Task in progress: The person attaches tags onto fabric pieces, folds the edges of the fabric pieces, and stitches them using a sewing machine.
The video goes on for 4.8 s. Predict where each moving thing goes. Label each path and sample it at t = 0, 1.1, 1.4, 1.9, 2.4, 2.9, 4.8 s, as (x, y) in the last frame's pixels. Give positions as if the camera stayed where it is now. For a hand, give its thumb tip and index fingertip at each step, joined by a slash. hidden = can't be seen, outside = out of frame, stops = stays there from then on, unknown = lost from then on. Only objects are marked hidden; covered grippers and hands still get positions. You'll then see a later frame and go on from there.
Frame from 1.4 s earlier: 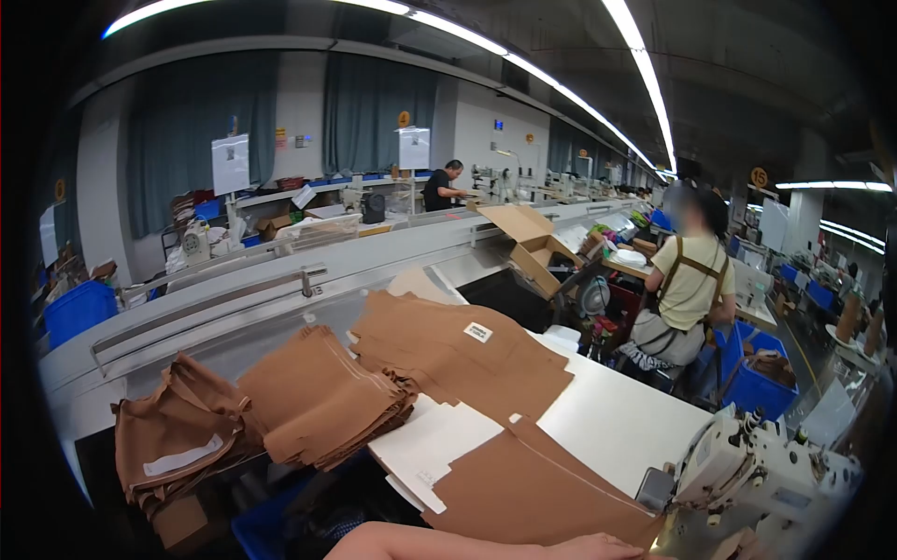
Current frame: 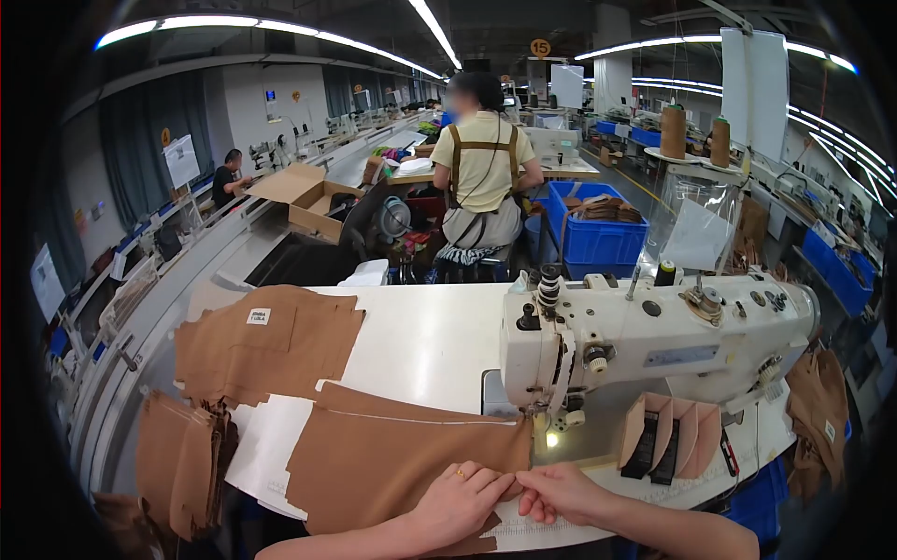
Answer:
brown fabric panel with white line: (399, 459) (409, 449) (406, 444) (405, 436) (391, 435) (381, 450) (378, 446)
left hand: (494, 500)/(509, 474) (515, 469)/(522, 449) (512, 468)/(524, 447) (510, 449)/(519, 430) (510, 443)/(518, 426) (499, 492)/(496, 456) (440, 507)/(450, 484)
right hand: (519, 473)/(515, 495) (550, 489)/(530, 467) (552, 483)/(529, 461) (548, 466)/(529, 447) (537, 466)/(526, 450) (536, 468)/(524, 452) (515, 520)/(509, 510)

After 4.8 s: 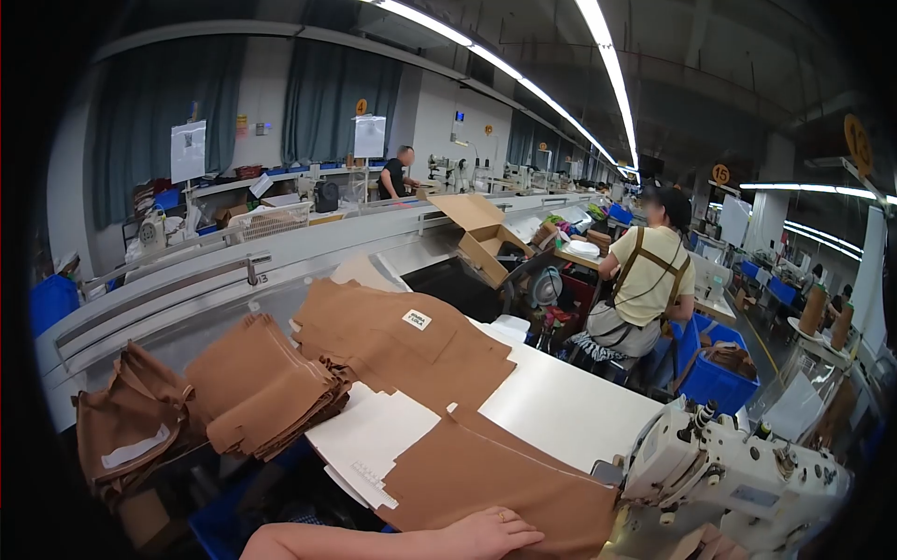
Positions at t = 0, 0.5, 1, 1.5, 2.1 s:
brown fabric panel with white line: (498, 483) (533, 496) (539, 502) (536, 500) (562, 519)
left hand: (519, 551)/(541, 537) (500, 554)/(544, 534) (568, 558)/(602, 542) outside/(585, 559) outside

